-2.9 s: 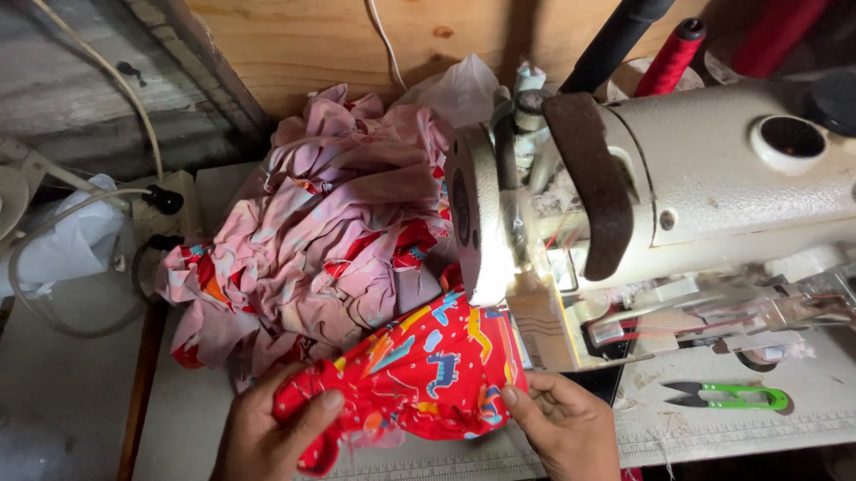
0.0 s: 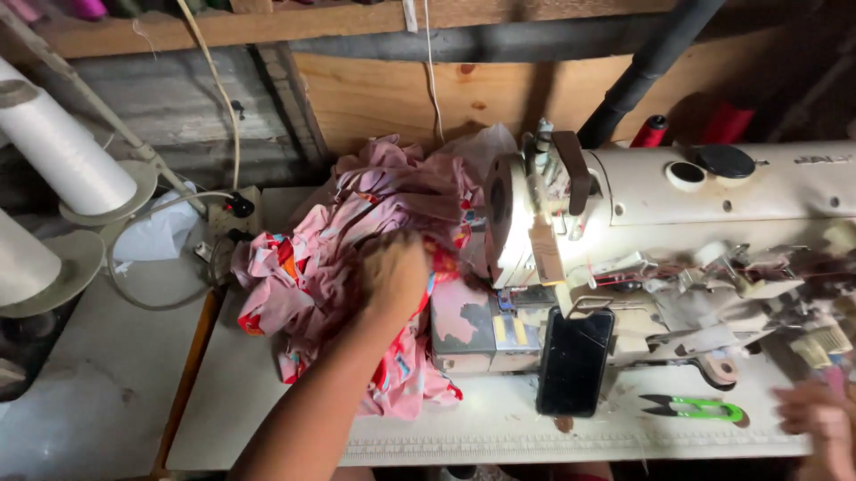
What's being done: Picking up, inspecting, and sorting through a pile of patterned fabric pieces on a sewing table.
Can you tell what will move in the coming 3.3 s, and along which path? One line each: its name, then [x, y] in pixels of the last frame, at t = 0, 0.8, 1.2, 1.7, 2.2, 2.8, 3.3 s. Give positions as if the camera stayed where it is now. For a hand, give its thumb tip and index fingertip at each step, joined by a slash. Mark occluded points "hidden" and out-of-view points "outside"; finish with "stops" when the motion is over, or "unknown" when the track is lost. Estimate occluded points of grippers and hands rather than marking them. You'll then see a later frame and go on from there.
green thread snips: [693, 408] [503, 350] [471, 324] [505, 352] [505, 378] [469, 374] [489, 386]
red printed garment with pink reverse: [408, 327] [415, 358] [413, 369] [420, 383] [437, 399] stops
left hand: [420, 257]/[413, 254] [438, 330]/[433, 345] [420, 339]/[423, 357] [431, 384]/[422, 386] [437, 358]/[436, 363] [432, 369]/[439, 370] [429, 373]/[428, 375]
right hand: [775, 407]/[753, 398] [502, 358]/[506, 330] [475, 339]/[489, 341] [470, 351]/[472, 364] [486, 393]/[501, 360] [471, 386]/[473, 369] [479, 397]/[476, 397]

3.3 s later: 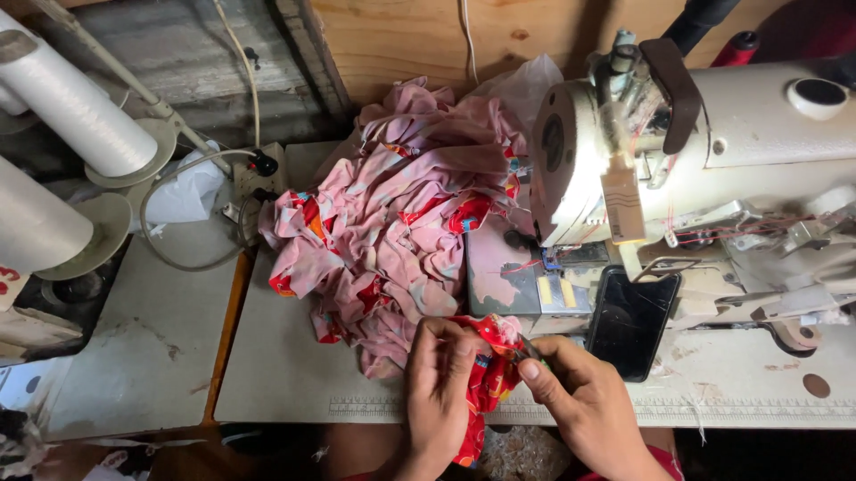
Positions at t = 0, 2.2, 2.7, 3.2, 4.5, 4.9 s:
green thread snips: [535, 355] hidden hidden [770, 395] stops
pink inside-out garment with red cuffs: hidden hidden [308, 233] [230, 134] [382, 395] [398, 348]
left hand: [472, 343]/[469, 344] [506, 448]/[490, 471] [275, 210]/[281, 217] outside [364, 300]/[347, 274] [546, 455]/[539, 428]

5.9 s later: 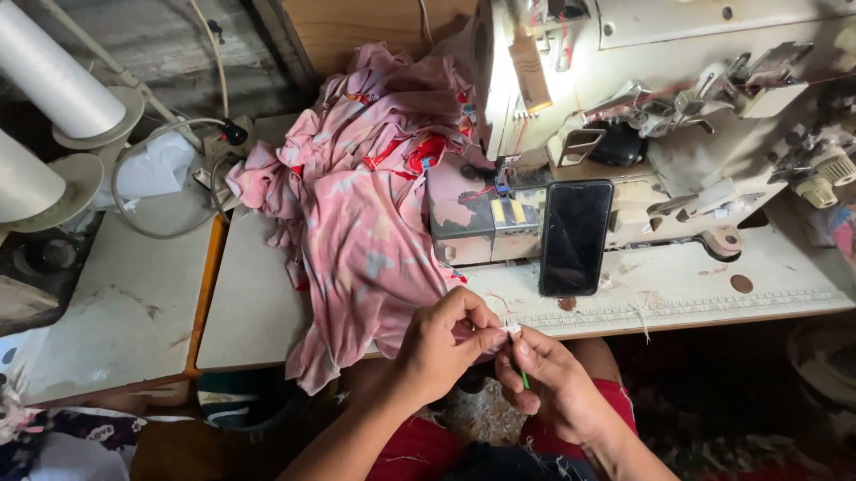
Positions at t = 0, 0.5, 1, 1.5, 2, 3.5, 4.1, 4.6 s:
green thread snips: [520, 369] [694, 267] [722, 271] stops
pink inside-out garment with red cuffs: [368, 267] [363, 271] [356, 267] [368, 267] [371, 276] [370, 274] [363, 218] [369, 221]
left hand: [504, 332]/[480, 327] [510, 331]/[503, 319] [503, 332]/[497, 323] [473, 352]/[460, 353] [437, 364]/[409, 379] [426, 373]/[427, 358] [469, 158]/[459, 173] [481, 152]/[479, 150]
right hand: [514, 344]/[503, 355] [653, 288]/[663, 263] [494, 352]/[485, 336] [502, 343]/[480, 345] [489, 359]/[485, 378] [504, 379]/[497, 345] [499, 231]/[492, 263] [512, 237]/[498, 277]

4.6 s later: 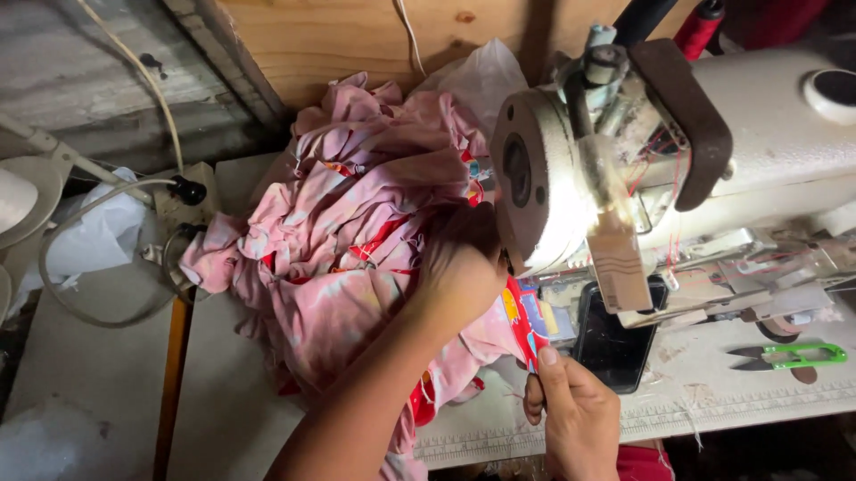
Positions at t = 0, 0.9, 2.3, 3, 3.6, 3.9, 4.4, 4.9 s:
pink inside-out garment with red cuffs: [368, 334] [389, 338] [372, 369] [382, 337] [415, 347] [373, 334] stops
left hand: [504, 238]/[501, 233] [490, 222]/[476, 225] [512, 335]/[489, 330] [507, 337]/[489, 331] [474, 278]/[448, 272] [532, 379]/[517, 392] [511, 340]/[490, 339] [506, 328]/[495, 341]
right hand: [548, 348]/[534, 403] [538, 316]/[529, 378] [520, 351]/[524, 358] [530, 403]/[529, 429] [514, 358]/[505, 344] [521, 411]/[525, 405] [515, 388]/[517, 379] [517, 375]/[516, 359]

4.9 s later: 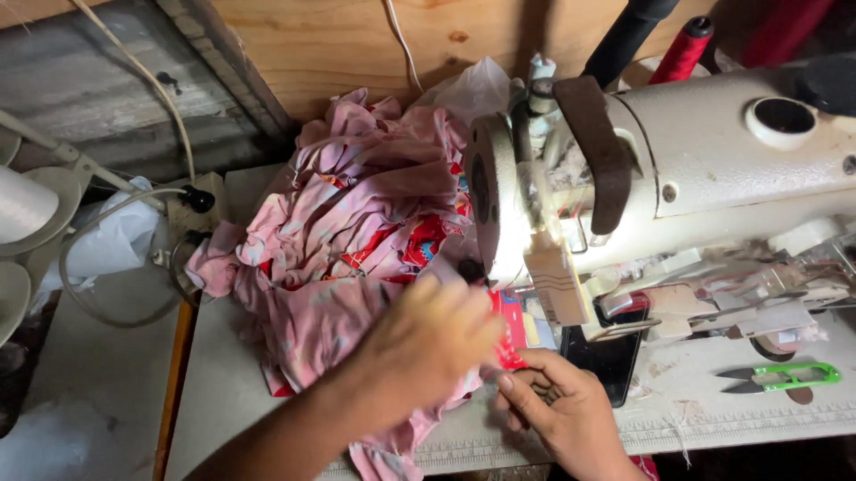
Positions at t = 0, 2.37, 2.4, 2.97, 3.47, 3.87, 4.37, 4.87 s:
green thread snips: [781, 377] [781, 377] [781, 377] [632, 360] [476, 343] [515, 399] [552, 406] [495, 439]
pink inside-out garment with red cuffs: [354, 341] [344, 312] [345, 321] [321, 360] [335, 358] [338, 370] [326, 392] [330, 384]
left hand: [487, 336]/[475, 349] [440, 239]/[429, 232] [423, 229]/[405, 205] [469, 372]/[438, 368] [426, 371]/[426, 381] [441, 401]/[449, 414] [494, 424]/[478, 422] [455, 420]/[455, 424]

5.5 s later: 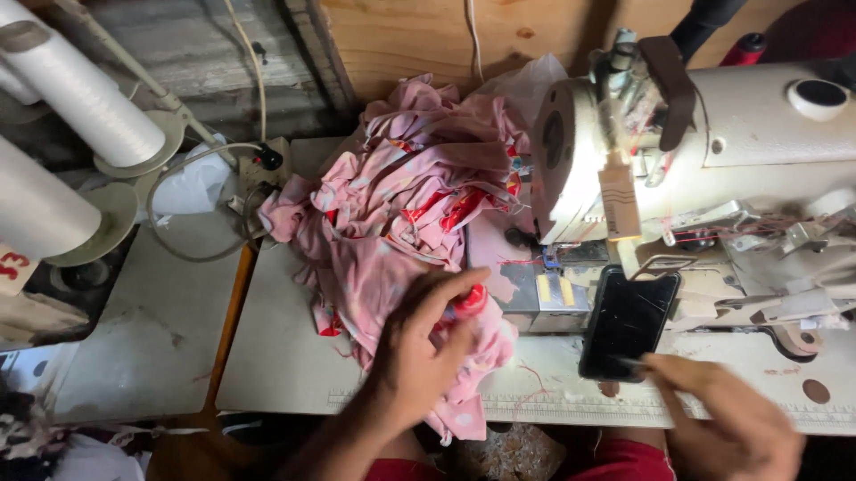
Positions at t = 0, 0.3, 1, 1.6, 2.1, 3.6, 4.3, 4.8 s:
green thread snips: [639, 365] [797, 365] [797, 365] [788, 352] hidden [783, 373] stops
pink inside-out garment with red cuffs: [395, 301] [409, 304] [429, 313] [423, 317] [421, 329] [272, 336] [429, 338] [432, 351]
left hand: [468, 316]/[482, 273] [335, 305]/[348, 287] [434, 354]/[417, 330] [444, 451]/[441, 437] [520, 459]/[528, 423] [359, 368]/[350, 352] [489, 414]/[498, 420] [471, 433]/[452, 464]
right hand: [650, 358]/[645, 355] [665, 395]/[666, 360] [524, 411]/[525, 430] [759, 364]/[772, 336] [642, 426]/[660, 379] outside [561, 421]/[536, 435] [538, 449]/outside

